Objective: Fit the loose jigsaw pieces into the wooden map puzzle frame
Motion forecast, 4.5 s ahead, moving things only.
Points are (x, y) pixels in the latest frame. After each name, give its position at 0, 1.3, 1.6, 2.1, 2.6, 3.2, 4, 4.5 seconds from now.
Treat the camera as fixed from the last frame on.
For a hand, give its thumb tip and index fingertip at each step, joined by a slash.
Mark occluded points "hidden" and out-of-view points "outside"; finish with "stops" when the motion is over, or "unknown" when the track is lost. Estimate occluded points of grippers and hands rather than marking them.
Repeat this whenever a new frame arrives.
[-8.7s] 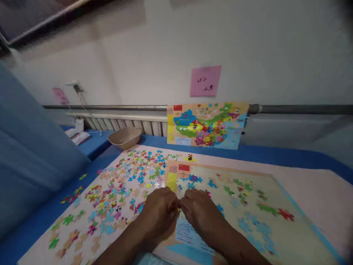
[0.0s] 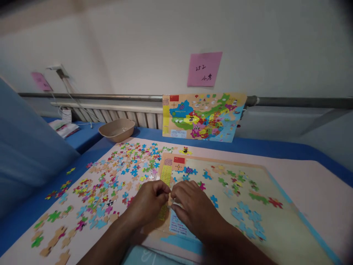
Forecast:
left hand: (167, 195)/(169, 196) (160, 194)/(158, 202) (161, 194)/(159, 203) (161, 194)/(159, 203) (160, 194)/(158, 204) (160, 196)/(160, 204) (162, 196)/(160, 206) (166, 202)/(167, 206)
right hand: (173, 205)/(173, 202) (177, 207)/(174, 202) (175, 207)/(173, 203) (175, 203)/(174, 203) (176, 201)/(180, 206) (177, 201)/(181, 207) (176, 201)/(178, 206) (176, 201)/(178, 205)

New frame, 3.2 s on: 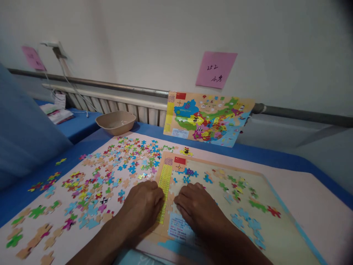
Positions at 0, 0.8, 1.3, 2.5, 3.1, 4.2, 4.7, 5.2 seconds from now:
left hand: (160, 197)/(159, 205) (161, 197)/(159, 208) (165, 203)/(166, 208) (169, 199)/(165, 204) (167, 199)/(163, 207) (159, 200)/(162, 208) stops
right hand: (177, 203)/(181, 209) (176, 203)/(178, 208) (176, 203)/(177, 207) (180, 193)/(177, 196) (176, 203)/(171, 195) (174, 211)/(170, 206) (177, 208)/(176, 210) (187, 216)/(175, 216)

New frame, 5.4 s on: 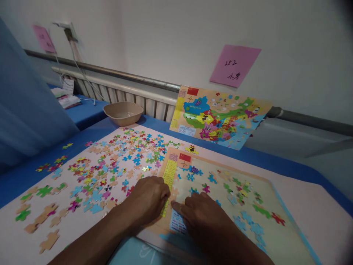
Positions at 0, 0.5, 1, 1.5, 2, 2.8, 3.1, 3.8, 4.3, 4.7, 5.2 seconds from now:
right hand: (187, 211)/(175, 210) (186, 212)/(175, 211) (187, 212)/(175, 206) (186, 211)/(172, 202) (184, 210)/(173, 203) (183, 212)/(174, 210) (183, 209)/(179, 214) (183, 209)/(174, 207) (186, 201)/(181, 201) (187, 198)/(185, 203) (187, 197)/(185, 201)

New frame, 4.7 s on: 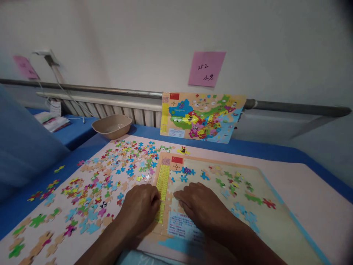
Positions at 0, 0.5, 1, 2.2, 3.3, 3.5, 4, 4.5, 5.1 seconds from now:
left hand: (153, 200)/(156, 204) (154, 199)/(157, 203) (154, 200)/(158, 204) (155, 199)/(157, 206) (156, 198)/(159, 204) (156, 198)/(160, 204) (156, 199)/(161, 204) (159, 202)/(161, 207) (161, 203)/(160, 208)
right hand: (181, 200)/(180, 205) (181, 199)/(181, 203) (180, 199)/(178, 202) (179, 200)/(174, 201) (174, 207)/(173, 212) (175, 210)/(174, 215) (180, 199)/(179, 203) (180, 201)/(178, 205) (179, 201)/(178, 205)

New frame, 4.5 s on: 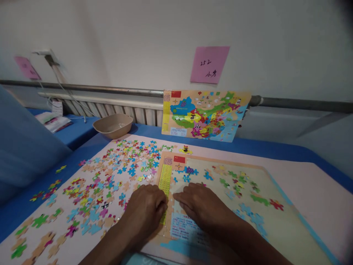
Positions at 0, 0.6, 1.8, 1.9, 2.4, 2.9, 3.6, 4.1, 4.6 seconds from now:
left hand: (161, 203)/(163, 208) (163, 204)/(162, 209) (166, 208)/(165, 214) (165, 208)/(165, 214) (155, 190)/(160, 195) (158, 193)/(161, 198) (157, 194)/(160, 201) (161, 198)/(164, 204) (166, 207)/(166, 214)

